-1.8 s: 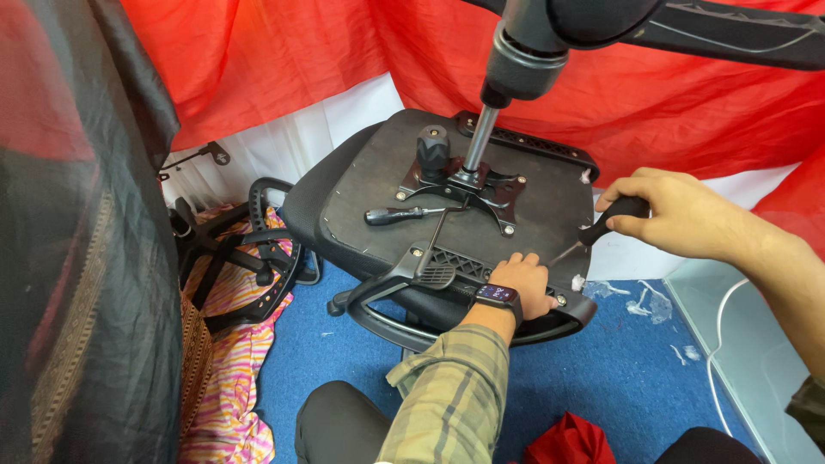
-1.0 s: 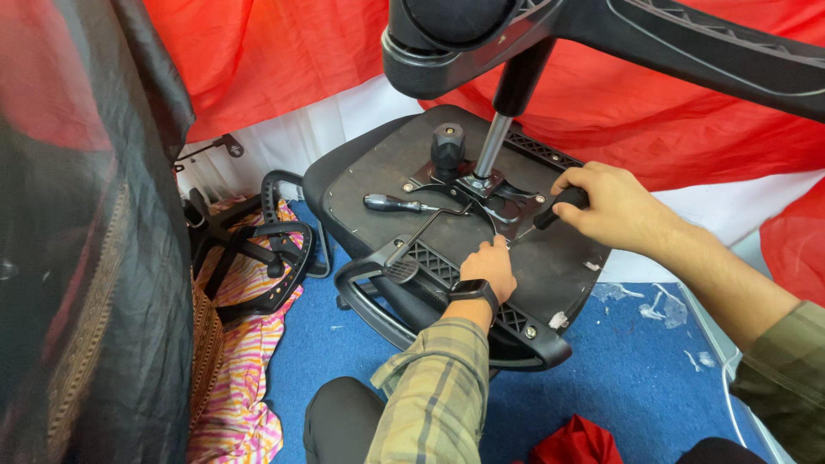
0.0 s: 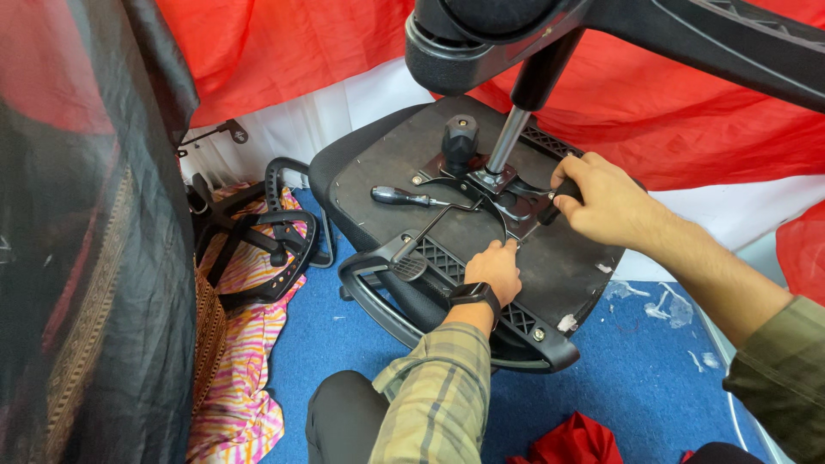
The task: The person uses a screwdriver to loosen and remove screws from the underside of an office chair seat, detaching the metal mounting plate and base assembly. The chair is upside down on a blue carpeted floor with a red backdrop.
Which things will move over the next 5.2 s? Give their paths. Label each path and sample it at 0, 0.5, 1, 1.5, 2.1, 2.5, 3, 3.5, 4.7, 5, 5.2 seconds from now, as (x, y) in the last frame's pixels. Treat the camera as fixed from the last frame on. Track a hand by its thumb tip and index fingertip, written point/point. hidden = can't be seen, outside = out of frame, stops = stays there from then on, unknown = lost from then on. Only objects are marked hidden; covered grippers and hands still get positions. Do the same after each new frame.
left hand: (515, 274)/(511, 248) (513, 274)/(511, 249) (514, 276)/(512, 248) (512, 277)/(511, 247) (513, 278)/(511, 249) (512, 278)/(510, 247) (512, 277)/(509, 248) (514, 278)/(511, 249) (517, 288)/(509, 247) stops
right hand: (561, 203)/(559, 185) (544, 209)/(553, 191) (541, 204)/(557, 173) (554, 193)/(588, 192) (551, 213)/(562, 191) (548, 216)/(562, 206) (543, 214)/(555, 189) (566, 199)/(575, 186) (558, 206)/(560, 185) stops

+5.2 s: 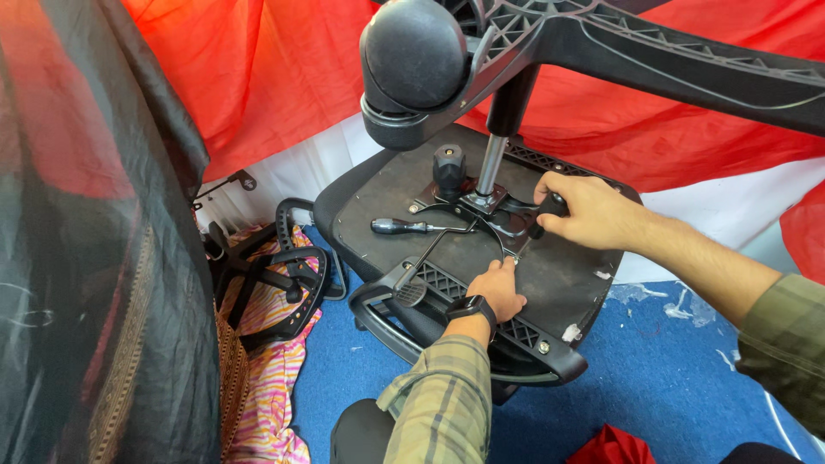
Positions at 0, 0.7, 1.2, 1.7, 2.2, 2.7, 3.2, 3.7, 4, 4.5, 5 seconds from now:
right hand: (544, 223)/(545, 201) (548, 220)/(547, 201) (548, 215)/(549, 196) (531, 212)/(555, 196) (550, 226)/(537, 211) (540, 222)/(541, 204) (544, 225)/(537, 212) (551, 224)/(541, 209) (534, 207)/(558, 192) (540, 218)/(547, 201) (557, 237)/(542, 222)

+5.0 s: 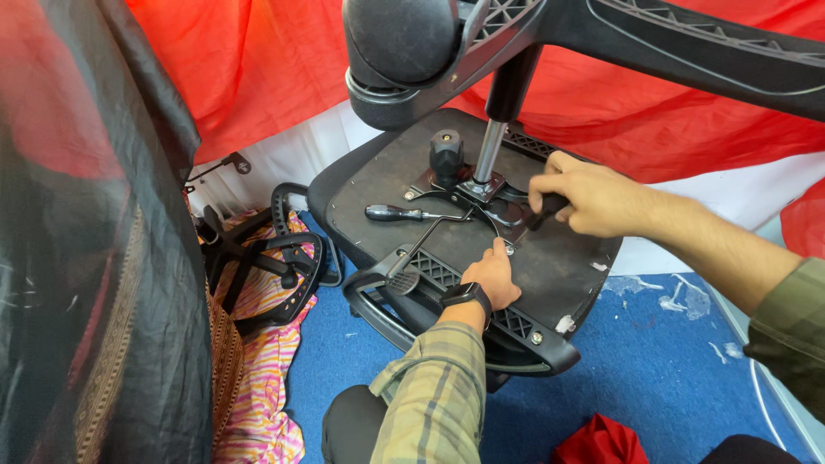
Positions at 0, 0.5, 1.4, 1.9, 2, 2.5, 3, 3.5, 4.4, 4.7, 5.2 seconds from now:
left hand: (515, 292)/(496, 240) (517, 295)/(494, 239) (517, 294)/(503, 248) (513, 294)/(503, 250) (515, 294)/(503, 249) (518, 302)/(504, 251) (516, 299)/(503, 253) (514, 299)/(503, 245) (517, 302)/(502, 255) (520, 300)/(503, 255) (521, 308)/(505, 258)
right hand: (554, 224)/(539, 209) (537, 225)/(526, 204) (544, 221)/(528, 203) (541, 218)/(529, 201) (541, 219)/(529, 206) (543, 215)/(537, 196) (539, 198)/(555, 182) (533, 204)/(546, 185) (532, 202)/(524, 179) (538, 204)/(534, 183) (533, 213)/(523, 192)

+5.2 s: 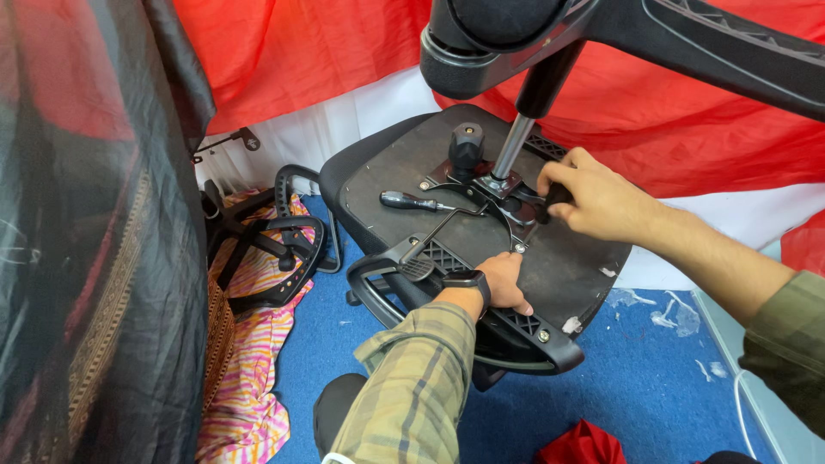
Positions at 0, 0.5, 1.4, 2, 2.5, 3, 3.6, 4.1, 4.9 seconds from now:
black-handled screwdriver: (544, 213) (546, 208) (582, 200) (608, 210) (616, 208) (647, 251) (675, 290) (674, 298) (668, 314)
black office chair with wheeled base: (494, 197) (494, 197) (494, 200) (497, 202) (491, 202) (487, 207) (482, 209) (480, 213) (481, 216)
left hand: (528, 312)/(515, 260) (524, 315)/(522, 266) (517, 300)/(507, 280) (484, 289)/(484, 276) (464, 253)/(464, 246) (437, 262)/(438, 233) (418, 259)/(387, 235) (416, 268)/(387, 236) (449, 249)/(431, 217)
right hand: (554, 216)/(546, 194) (546, 195)/(560, 163) (593, 185)/(598, 177) (616, 189)/(623, 192) (628, 192)/(641, 174) (655, 182)/(672, 186) (605, 266)/(636, 277) (601, 275)/(626, 286) (599, 286)/(622, 298)

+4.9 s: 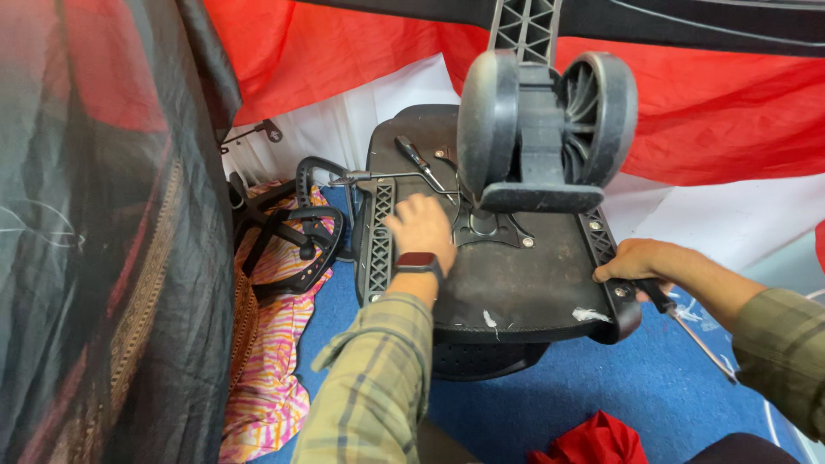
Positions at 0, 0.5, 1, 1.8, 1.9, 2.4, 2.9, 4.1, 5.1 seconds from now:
left hand: (444, 241)/(426, 209) (505, 269)/(504, 240) (501, 266)/(510, 239) (502, 263)/(517, 228) (502, 263)/(518, 229) (514, 200)/(521, 165) (513, 245)/(518, 213) (514, 259)/(508, 236) (535, 219)/(505, 186)
right hand: (596, 278)/(621, 290) (578, 175)/(577, 158) (561, 209)/(553, 162) (567, 192)/(560, 174) (565, 191)/(559, 177) (567, 188)/(561, 171) (574, 188)/(566, 169) (605, 145)/(603, 113) (594, 166)/(587, 142)

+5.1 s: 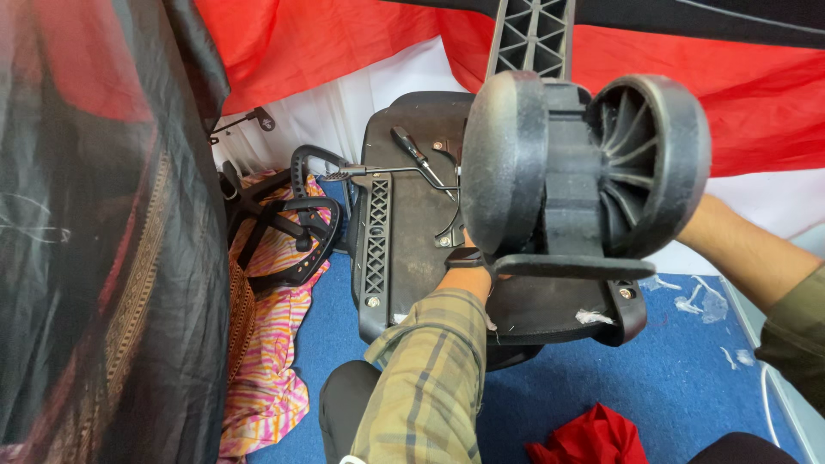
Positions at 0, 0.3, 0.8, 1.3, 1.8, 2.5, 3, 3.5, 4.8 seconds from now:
black-handled screwdriver: hidden hidden hidden (584, 173) (564, 202) stops
left hand: (539, 216)/(509, 181) (533, 206)/(503, 179) (523, 194)/(495, 181) (531, 144)/(505, 143) (535, 95)/(502, 70) (521, 247)/(523, 230) (519, 249)/(527, 238) (520, 250)/(528, 237) (535, 286)/(533, 238)
right hand: (604, 164)/(598, 138) (596, 164)/(590, 140) (585, 195)/(592, 180) (565, 186)/(587, 167) (563, 188)/(589, 168) (563, 186)/(587, 166) (578, 202)/(582, 178) (566, 176)/(590, 159) (583, 197)/(575, 181)

